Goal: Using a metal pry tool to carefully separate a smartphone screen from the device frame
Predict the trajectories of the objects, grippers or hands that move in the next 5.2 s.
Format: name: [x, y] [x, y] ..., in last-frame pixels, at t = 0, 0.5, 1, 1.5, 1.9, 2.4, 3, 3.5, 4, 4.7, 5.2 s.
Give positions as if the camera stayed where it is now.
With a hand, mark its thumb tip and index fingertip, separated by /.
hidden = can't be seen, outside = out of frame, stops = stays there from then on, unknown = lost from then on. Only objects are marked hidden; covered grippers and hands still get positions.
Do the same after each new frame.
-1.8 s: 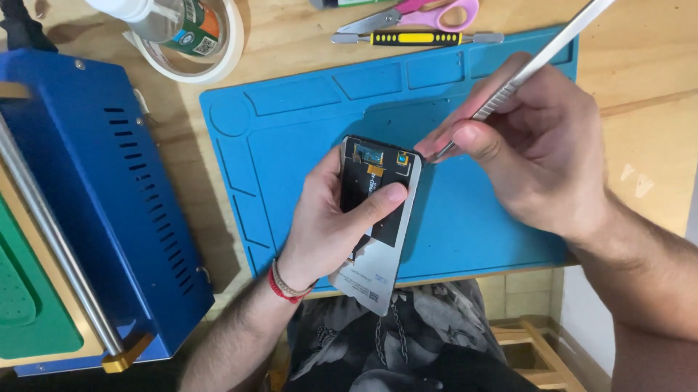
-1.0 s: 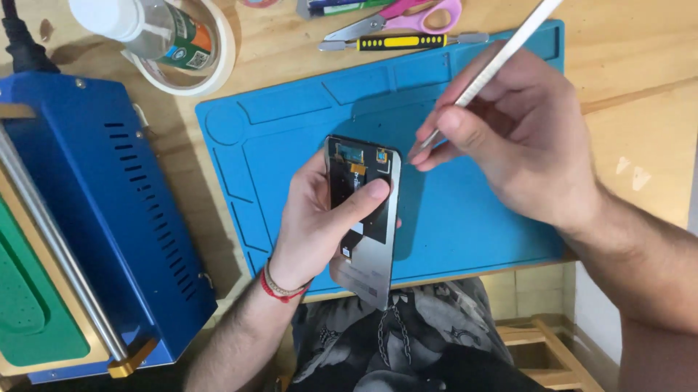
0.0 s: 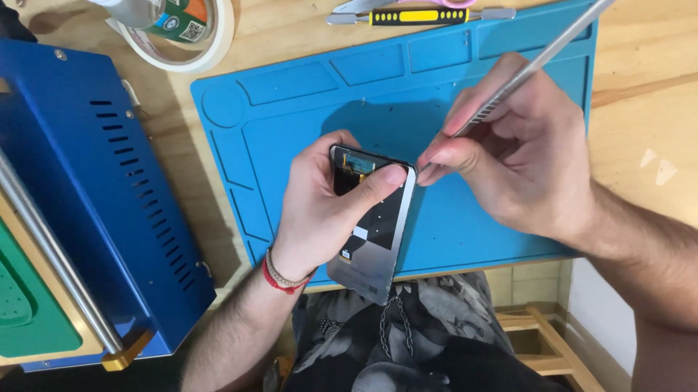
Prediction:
smartphone screen panel: [369, 225] [365, 222] [371, 223] [371, 220] [373, 220] [365, 218] [337, 198] [329, 177] [340, 154] [399, 100] [386, 282]
silver metal scalpel pry tool: [515, 84] [514, 83] [508, 90] [503, 90] [491, 88] [539, 58] [509, 47] outside [491, 90] [575, 51] [455, 179]
left hand: [402, 170]/[362, 181] [391, 157]/[351, 169] [399, 162]/[357, 175] [397, 158]/[356, 174] [398, 157]/[355, 173] [378, 147]/[347, 164] [294, 121]/[296, 134] [281, 139]/[266, 139] [286, 259]/[246, 218] [125, 283]/[112, 295] unknown
right hand: [438, 149]/[461, 123] [449, 137]/[473, 115] [437, 148]/[459, 123] [431, 149]/[457, 127] [431, 152]/[453, 125] [512, 68]/[529, 61] [405, 187]/[455, 124] [508, 89]/[492, 138] [434, 148]/[410, 156] [496, 112]/[475, 118] [431, 250]/[426, 258]

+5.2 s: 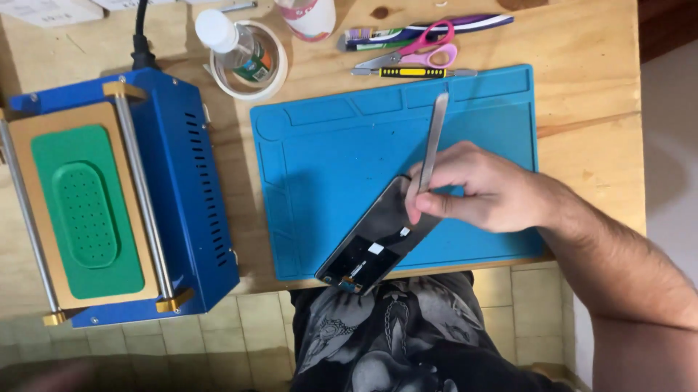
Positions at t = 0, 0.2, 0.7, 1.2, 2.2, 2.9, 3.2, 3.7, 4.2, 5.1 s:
smartphone screen panel: [382, 234] [378, 247] [385, 220] [372, 211] [365, 210] [361, 205] [363, 207] [363, 208] [360, 204] [362, 202]
silver metal scalpel pry tool: [430, 158] [413, 184] [517, 54] [498, 89] [452, 113] [446, 119] [442, 125] [425, 132] [438, 123] [438, 125]
right hand: [414, 204]/[412, 221] [406, 225]/[405, 238] [481, 88]/[461, 109] [444, 115]/[439, 116] [414, 151]/[424, 138] [415, 145]/[426, 129] [414, 149]/[426, 135] [417, 160]/[416, 150] [414, 144]/[422, 137] [413, 143]/[422, 135]

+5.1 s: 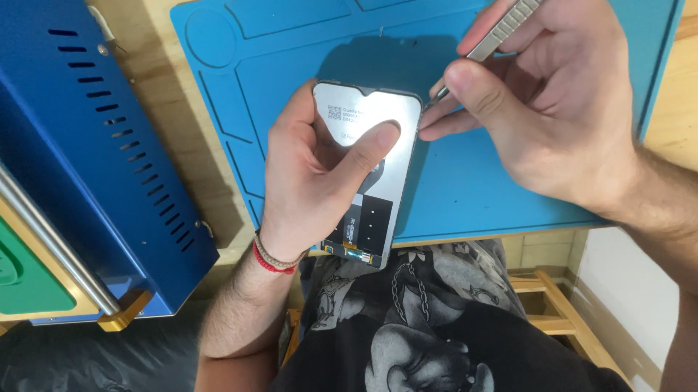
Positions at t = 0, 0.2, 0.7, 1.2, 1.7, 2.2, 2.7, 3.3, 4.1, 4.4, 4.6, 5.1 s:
smartphone screen panel: [362, 175] [364, 175] [361, 176] [347, 166] [360, 170] stops
silver metal scalpel pry tool: [505, 30] [489, 41] [487, 47] [430, 90] [487, 44] [484, 54] [487, 50] [477, 60] [481, 63] [490, 52] [481, 66] [495, 49]
left hand: [393, 130]/[376, 91] [393, 130]/[374, 99] [389, 125]/[370, 101] [365, 112]/[342, 94] [385, 125]/[362, 96] [387, 125]/[365, 89] [387, 125]/[365, 88] [388, 127]/[366, 97] [384, 124]/[363, 99] [385, 126]/[367, 92] [382, 124]/[362, 100] [386, 127]/[366, 95]
right hand: [452, 70]/[469, 52] [435, 91]/[454, 77] [434, 95]/[457, 81] [400, 168]/[396, 145] [436, 88]/[450, 73] [431, 99]/[452, 83] [434, 95]/[453, 75] [428, 104]/[447, 94] [431, 107]/[452, 80] [442, 87]/[461, 68] [428, 111]/[447, 89] [443, 80]/[461, 67]

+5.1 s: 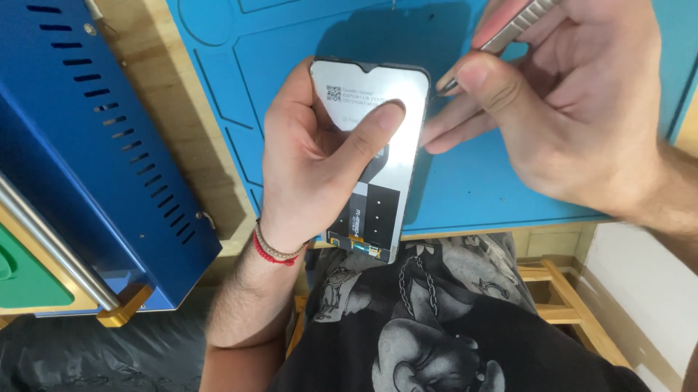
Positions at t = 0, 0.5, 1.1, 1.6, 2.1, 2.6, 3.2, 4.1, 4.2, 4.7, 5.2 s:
smartphone screen panel: [366, 161] [366, 160] [367, 161] [368, 160] [369, 158] [363, 153] [367, 156] [363, 151] [364, 151] [356, 143] [364, 134]
silver metal scalpel pry tool: [521, 21] [515, 25] [504, 32] [489, 50] [487, 50] [468, 75] [494, 50] [506, 56] [504, 59] [526, 20] [519, 32]
left hand: [396, 112]/[374, 76] [394, 110]/[368, 79] [392, 109]/[367, 81] [393, 108]/[367, 82] [390, 107]/[366, 87] [382, 100]/[362, 73] [387, 106]/[364, 83] [378, 95]/[358, 74] [379, 96]/[358, 75] [363, 111]/[343, 51] [402, 130]/[354, 61]
right hand: [461, 58]/[480, 43] [455, 64]/[469, 52] [453, 69]/[468, 52] [438, 100]/[457, 81] [436, 105]/[458, 77] [427, 126]/[445, 101] [448, 93]/[463, 70] [445, 101]/[466, 67] [445, 105]/[465, 69] [488, 52]/[465, 57] [445, 85]/[456, 61]

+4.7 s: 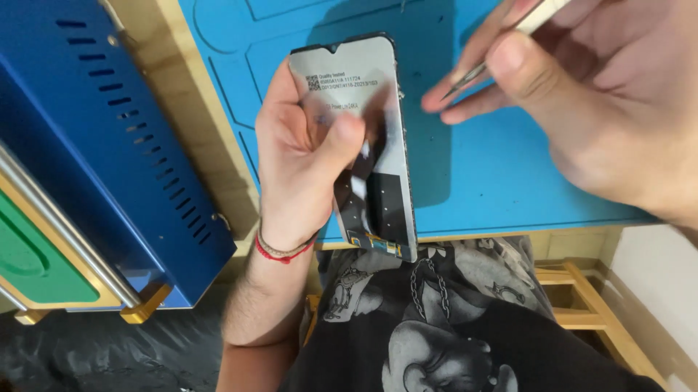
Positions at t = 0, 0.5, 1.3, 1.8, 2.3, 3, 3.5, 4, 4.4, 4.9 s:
smartphone screen panel: [359, 148] [367, 139] [365, 146] [363, 141] [361, 139] [361, 139] [365, 141] [360, 133] stops
silver metal scalpel pry tool: [528, 25] [522, 37] [511, 50] [507, 64] [505, 61] [493, 66] [503, 55] [474, 77] [478, 74] [495, 61]
left hand: [365, 118]/[346, 58] [405, 135]/[357, 68] [403, 130]/[358, 64] [401, 125]/[353, 59] [399, 123]/[353, 60] [396, 120]/[351, 60] [400, 122]/[354, 59] [395, 113]/[348, 52] [393, 114]/[344, 54] [389, 112]/[341, 53]
right hand: [488, 59]/[467, 62] [447, 90]/[459, 66] [443, 99]/[460, 75] [440, 107]/[458, 86] [436, 104]/[454, 85] [434, 112]/[452, 88] [432, 104]/[451, 80] [424, 133]/[433, 107] [424, 123]/[442, 96] [437, 106]/[455, 72]

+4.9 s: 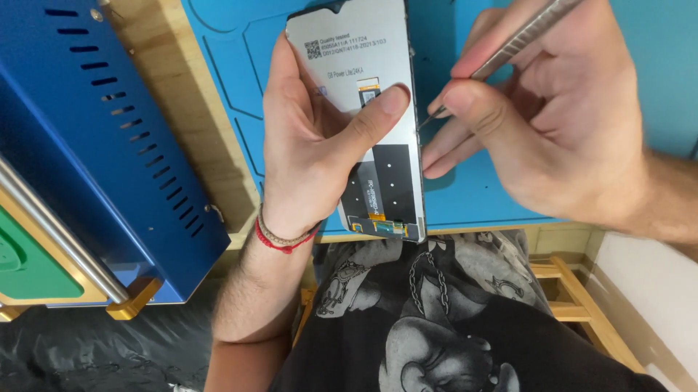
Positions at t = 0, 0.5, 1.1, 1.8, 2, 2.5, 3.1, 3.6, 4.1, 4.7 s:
smartphone screen panel: [363, 119] [366, 119] [365, 124] [373, 129] [372, 130] [370, 131] [370, 130] [371, 132] [371, 129] [366, 125]
silver metal scalpel pry tool: [515, 44] [503, 58] [494, 52] [466, 65] [461, 66] [491, 63] [514, 53] [529, 31] [473, 71] [520, 41]
left hand: [398, 98]/[347, 34] [403, 100]/[353, 34] [403, 105]/[357, 38] [411, 118]/[370, 30] [411, 120]/[371, 39] [412, 118]/[368, 39] [409, 118]/[365, 48] [413, 123]/[368, 42] [411, 117]/[368, 31] [403, 107]/[356, 22]
right hand: [451, 92]/[470, 55] [440, 114]/[454, 87] [436, 101]/[450, 85] [424, 151]/[437, 75] [427, 145]/[437, 92] [428, 141]/[454, 87] [471, 104]/[474, 76] [478, 65]/[481, 63] [433, 118]/[427, 101] [455, 83]/[461, 91]

